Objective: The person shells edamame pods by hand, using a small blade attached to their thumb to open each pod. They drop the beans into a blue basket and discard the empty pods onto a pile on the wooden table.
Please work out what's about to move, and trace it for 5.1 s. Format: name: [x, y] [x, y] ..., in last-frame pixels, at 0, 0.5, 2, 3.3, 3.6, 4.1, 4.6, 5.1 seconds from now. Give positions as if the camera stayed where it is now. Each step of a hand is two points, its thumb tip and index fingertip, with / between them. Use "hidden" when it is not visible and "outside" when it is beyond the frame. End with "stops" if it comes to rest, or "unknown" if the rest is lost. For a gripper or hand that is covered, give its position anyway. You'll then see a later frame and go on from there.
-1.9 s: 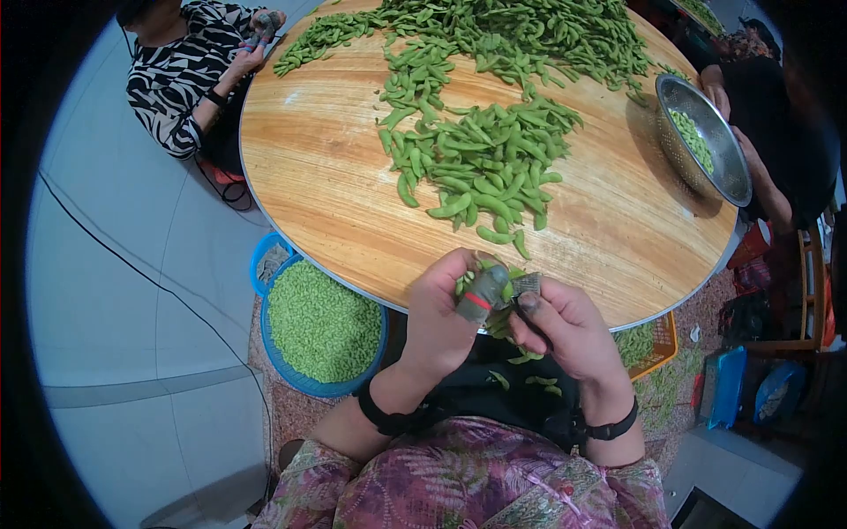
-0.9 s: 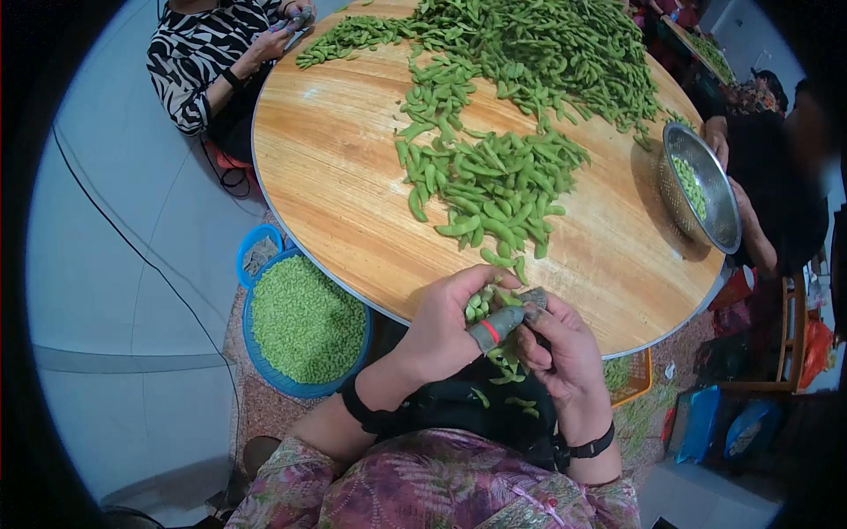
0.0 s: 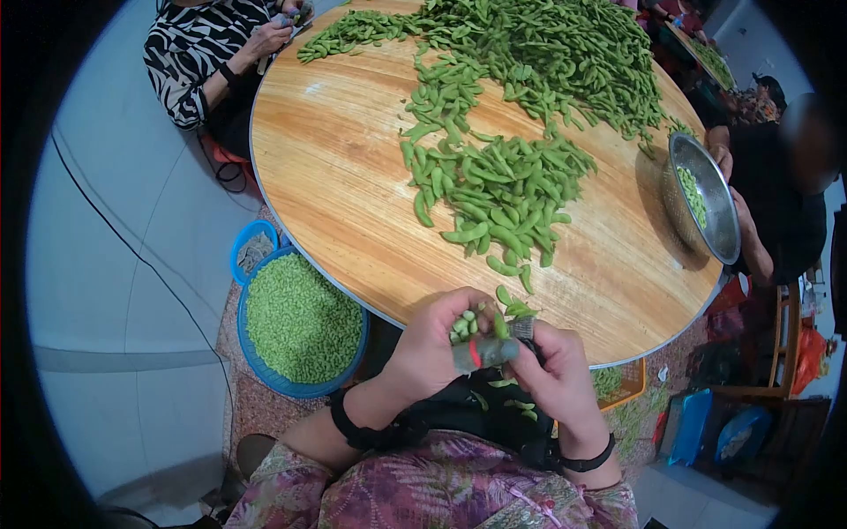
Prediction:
handful of shelled beans: [463, 325] [438, 301] hidden [461, 298] [467, 307] [463, 303] [469, 310] [462, 331]
green edamame pod: [502, 266] [502, 266] [465, 307] hidden hidden hidden hidden hidden
green edamame pod: [527, 278] [527, 278] [532, 278] [499, 296] [504, 322] [489, 298] [497, 310] hidden
left hand: [503, 337]/[498, 327] [463, 312]/[470, 300] [465, 302]/[482, 278] [498, 303]/[502, 294] [504, 311]/[502, 306] [504, 311]/[495, 308] [508, 323]/[498, 304] [487, 348]/[502, 326]
right hand: [510, 345]/[499, 346] [516, 333]/[515, 325] [533, 293]/[549, 288] [526, 311]/[514, 333] [530, 316]/[511, 332] [526, 319]/[510, 335] [517, 320]/[508, 327] [523, 288]/[534, 283]

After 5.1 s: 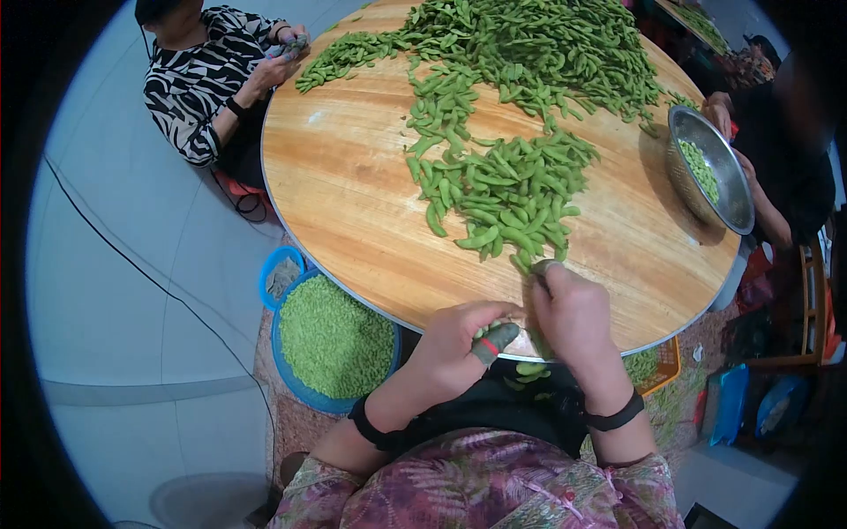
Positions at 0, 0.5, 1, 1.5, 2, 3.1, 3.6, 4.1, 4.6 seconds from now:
handful of shelled beans: [482, 332] [490, 322] [499, 312] [509, 301] hidden hidden hidden [506, 296] [503, 296]
green edamame pod: [525, 266] [528, 292] [548, 300] [537, 296] [550, 343] hidden hidden hidden hidden
green edamame pod: hidden hidden hidden hidden hidden [565, 267] [556, 289] [548, 306] [543, 301]
left hand: [506, 346]/[520, 324] [521, 302]/[525, 290] [540, 309]/[545, 306] [544, 314]/[542, 294] [537, 338]/[554, 301] [546, 298]/[554, 261] [546, 297]/[550, 269] [537, 307]/[540, 287] [528, 301]/[534, 286]
right hand: [538, 284]/[548, 278] [567, 302]/[542, 309] [567, 309]/[553, 329] [563, 311]/[552, 320] [558, 301]/[549, 306] [576, 294]/[587, 287] [566, 301]/[563, 302] [581, 302]/[569, 301] [561, 310]/[545, 325]

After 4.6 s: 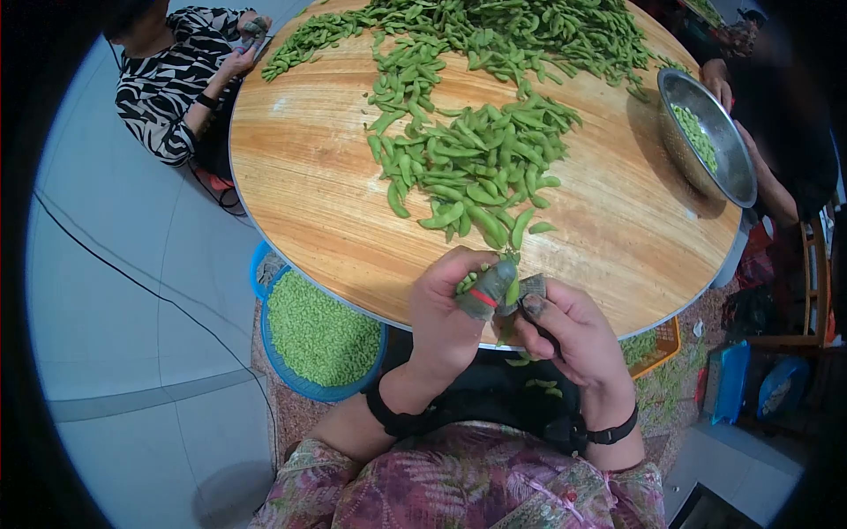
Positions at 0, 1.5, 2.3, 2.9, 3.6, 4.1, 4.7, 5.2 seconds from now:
handful of shelled beans: [466, 282] [460, 323] [330, 282] hidden hidden hidden hidden hidden
green edamame pod: [512, 286] [498, 344] hidden hidden hidden hidden hidden hidden
green edamame pod: hidden hidden [472, 418] [515, 293] [486, 306] [480, 294] [503, 339] hidden
green edamame pod: [520, 227] [520, 227] [520, 227] [520, 227] [520, 227] [520, 227] [533, 241] [494, 285]
left hand: [495, 286]/[500, 269] [488, 330]/[490, 314] [344, 274]/[345, 261] [361, 303]/[371, 270] [498, 324]/[490, 308] [488, 313]/[488, 286] [493, 325]/[510, 299] [503, 312]/[502, 292]
right hand: [532, 296]/[514, 314] [512, 312]/[499, 311] [491, 415]/[485, 394] [523, 309]/[516, 299] [516, 324]/[506, 346] [504, 305]/[498, 322] [552, 266]/[561, 257] [534, 323]/[518, 335]

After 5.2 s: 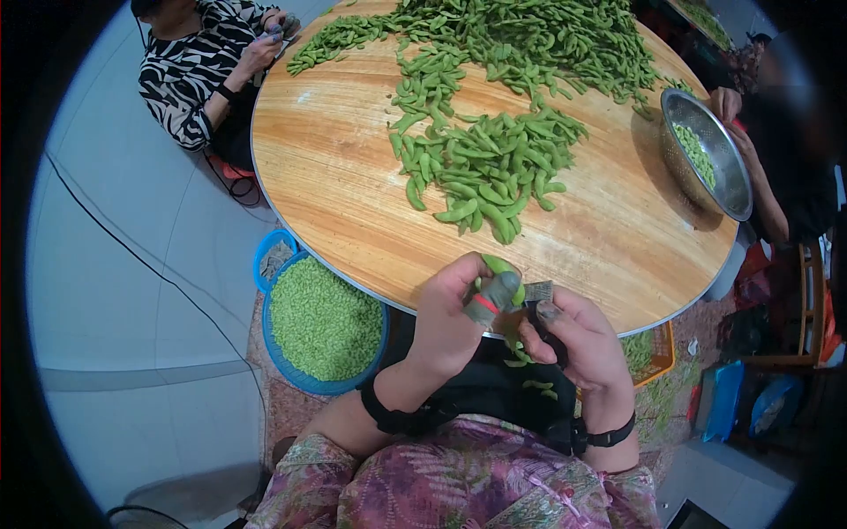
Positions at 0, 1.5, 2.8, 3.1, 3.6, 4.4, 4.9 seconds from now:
green edamame pod: hidden [541, 250] [511, 259] [522, 265] [524, 261] hidden hidden
left hand: [512, 296]/[512, 279] [517, 316]/[532, 301] [509, 274]/[508, 260] [520, 281]/[518, 263] [516, 276]/[521, 255] [531, 270]/[539, 249] [527, 289]/[536, 267]
right hand: [541, 307]/[526, 317] [563, 255]/[572, 256] [540, 278]/[528, 292] [539, 286]/[531, 304] [542, 268]/[539, 288] [548, 272]/[551, 266] [558, 287]/[542, 302]

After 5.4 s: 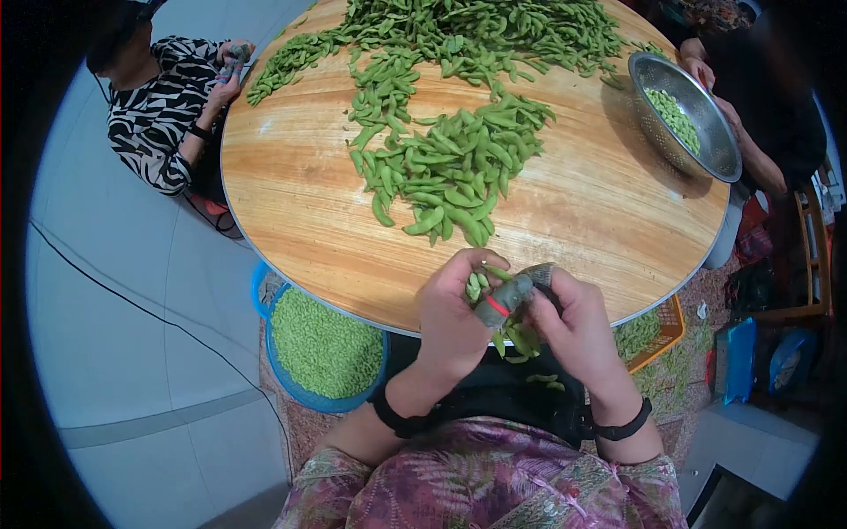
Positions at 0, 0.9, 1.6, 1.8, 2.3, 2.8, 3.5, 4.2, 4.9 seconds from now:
green edamame pod: hidden [503, 267] [505, 297] [497, 308] hidden hidden hidden hidden hidden
green edamame pod: hidden hidden hidden hidden [461, 223] [496, 296] [505, 287] [493, 283] hidden
handful of shelled beans: [476, 286] [474, 281] hidden hidden hidden [471, 316] [473, 301] [475, 286] [403, 273]
left hand: [518, 295]/[506, 271] [497, 280]/[502, 259] [492, 296]/[503, 259] [485, 315]/[494, 289] [434, 278]/[442, 277] [497, 307]/[509, 279] [500, 295]/[505, 290] [494, 295]/[495, 257] [433, 276]/[427, 259]
right hand: [526, 297]/[520, 302] [521, 286]/[523, 297] [516, 267]/[509, 267] [507, 271]/[494, 280] [473, 241]/[489, 224] [507, 290]/[509, 293] [522, 297]/[501, 301] [523, 269]/[517, 275] [491, 304]/[487, 291]

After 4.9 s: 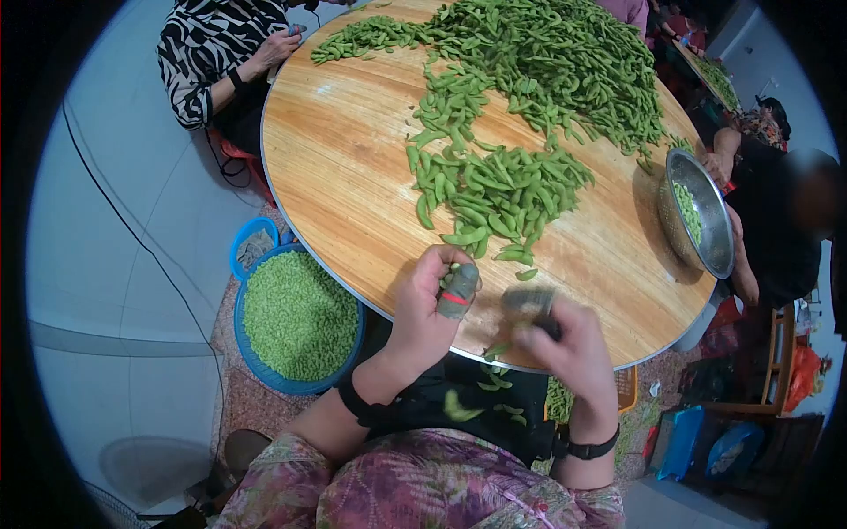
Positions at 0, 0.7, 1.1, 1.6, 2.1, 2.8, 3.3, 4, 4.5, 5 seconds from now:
green edamame pod: [527, 274] [522, 310] [534, 317] [520, 296] hidden hidden hidden hidden hidden hidden
green edamame pod: hidden [517, 249] [517, 249] [517, 249] [528, 260] [514, 309] [511, 306] [493, 309] hidden hidden
green edamame pod: [513, 257] [513, 257] [513, 257] [513, 257] [513, 257] [513, 257] [513, 257] [513, 257] [499, 289] [512, 296]
handful of shelled beans: [447, 278] [479, 306] [484, 302] [490, 297] [482, 315] [475, 301] [475, 310] [470, 315] [466, 318] [475, 298]
left hand: [473, 289]/[475, 272] [517, 311]/[522, 302] [521, 319]/[525, 311] [508, 305]/[518, 293] [505, 329]/[519, 315] [505, 314]/[505, 305] [502, 318]/[494, 318] [482, 316]/[503, 300] [496, 326]/[514, 308] [510, 314]/[505, 304]
right hand: [520, 327]/[517, 314] [537, 320]/[524, 327] [542, 322]/[525, 324] [540, 302]/[525, 313] [543, 270]/[550, 263] [533, 317]/[514, 319] [529, 326]/[512, 331] [527, 266]/[529, 260] [532, 283]/[535, 276] [539, 313]/[519, 318]

